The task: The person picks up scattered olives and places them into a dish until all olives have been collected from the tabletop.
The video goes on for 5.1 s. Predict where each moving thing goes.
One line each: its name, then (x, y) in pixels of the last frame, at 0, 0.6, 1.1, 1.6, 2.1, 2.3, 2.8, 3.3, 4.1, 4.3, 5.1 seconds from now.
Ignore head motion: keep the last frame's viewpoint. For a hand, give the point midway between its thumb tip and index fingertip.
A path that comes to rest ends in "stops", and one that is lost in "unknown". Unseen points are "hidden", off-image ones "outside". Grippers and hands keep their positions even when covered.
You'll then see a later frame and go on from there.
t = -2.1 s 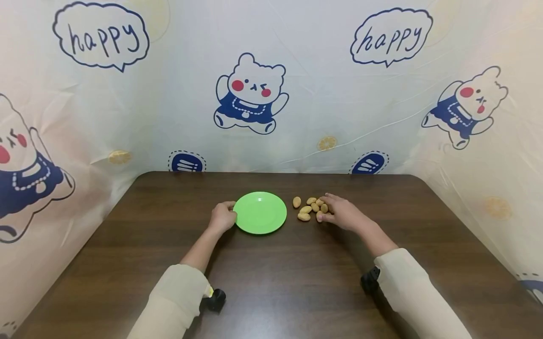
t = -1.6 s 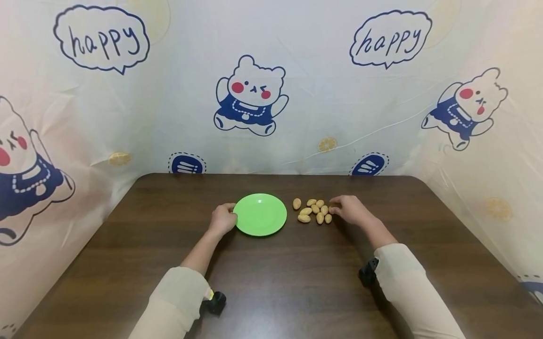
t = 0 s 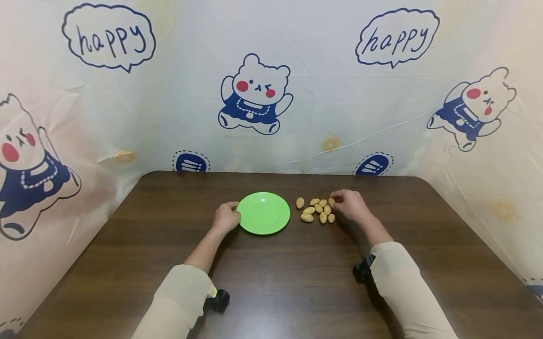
small tan olive: (332, 202) (321, 197) (310, 194) (293, 194) (281, 192) (275, 193) (264, 196) (254, 201) (249, 208) stops
right hand: (323, 201) (313, 197) (301, 194) (285, 193) (272, 193) (266, 194) (255, 196) (244, 200) (238, 207) (239, 206) (252, 205)

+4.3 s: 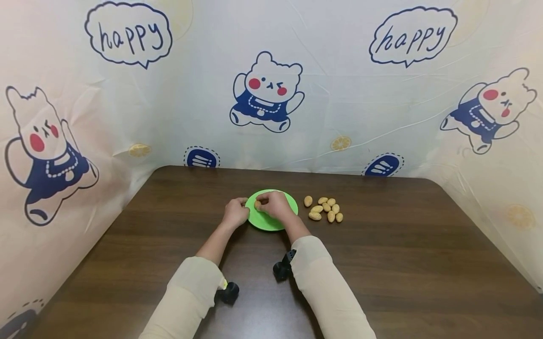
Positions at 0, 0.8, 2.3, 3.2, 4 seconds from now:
right hand: (248, 203) (261, 202) (299, 197) stops

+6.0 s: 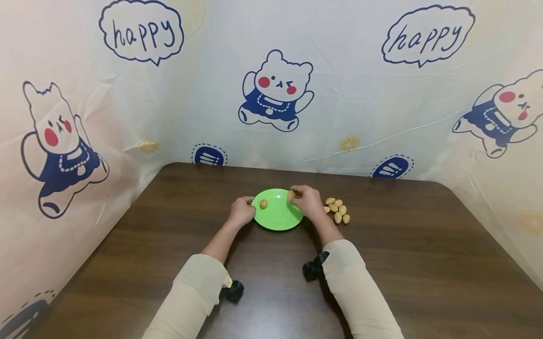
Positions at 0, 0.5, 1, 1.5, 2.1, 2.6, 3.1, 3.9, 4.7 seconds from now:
plump tan olive: (292, 195) (284, 197) (277, 199) (272, 202) stops
right hand: (282, 194) (275, 195) (267, 197) (263, 200) (261, 201) (262, 200) (273, 199) (299, 193) (327, 193)

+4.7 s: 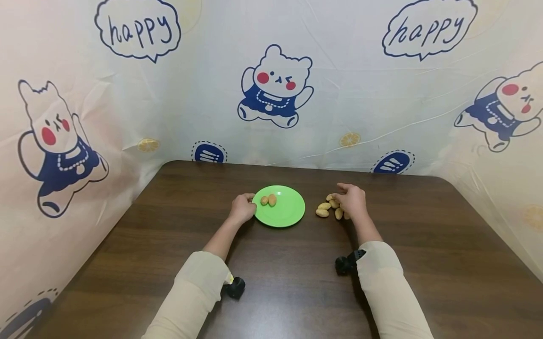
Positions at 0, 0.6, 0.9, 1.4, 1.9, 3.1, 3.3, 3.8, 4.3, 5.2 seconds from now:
tan olive: (339, 199) (340, 199) (339, 199) (339, 199) (338, 196) (321, 190) (317, 190) (304, 189) (296, 190) (282, 198)
right hand: (328, 189) (332, 195) (331, 196) (332, 197) (331, 193) (313, 188) (308, 187) (295, 188) (286, 188) (272, 196)

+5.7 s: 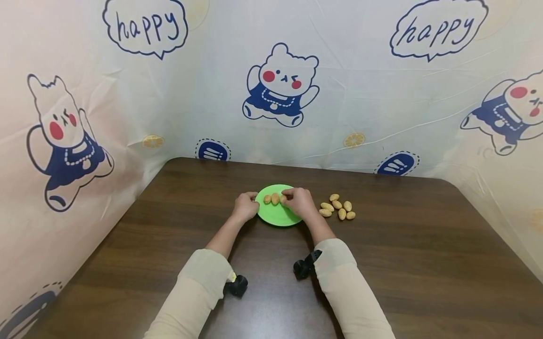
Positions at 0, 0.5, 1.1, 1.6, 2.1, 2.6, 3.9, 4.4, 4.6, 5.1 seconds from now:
tan olive: (334, 197) (334, 197) (334, 197) (334, 197) (334, 197) (335, 197) (333, 195) (330, 194) (329, 193) (323, 192)
right hand: (274, 197) (274, 197) (284, 195) (298, 191) (317, 187) (327, 192) (324, 193) (322, 191) (320, 190) (314, 188)

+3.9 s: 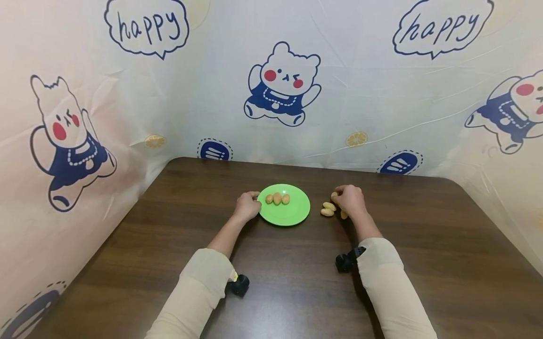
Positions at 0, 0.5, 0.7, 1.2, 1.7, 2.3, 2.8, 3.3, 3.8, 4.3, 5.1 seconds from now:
tan olive: (335, 195) (333, 193) (331, 192) (325, 191) (317, 189) (304, 189) (298, 192) (294, 196) stops
right hand: (327, 193) (324, 190) (322, 189) (316, 188) (308, 186) (295, 187) (288, 192) (284, 195) stops

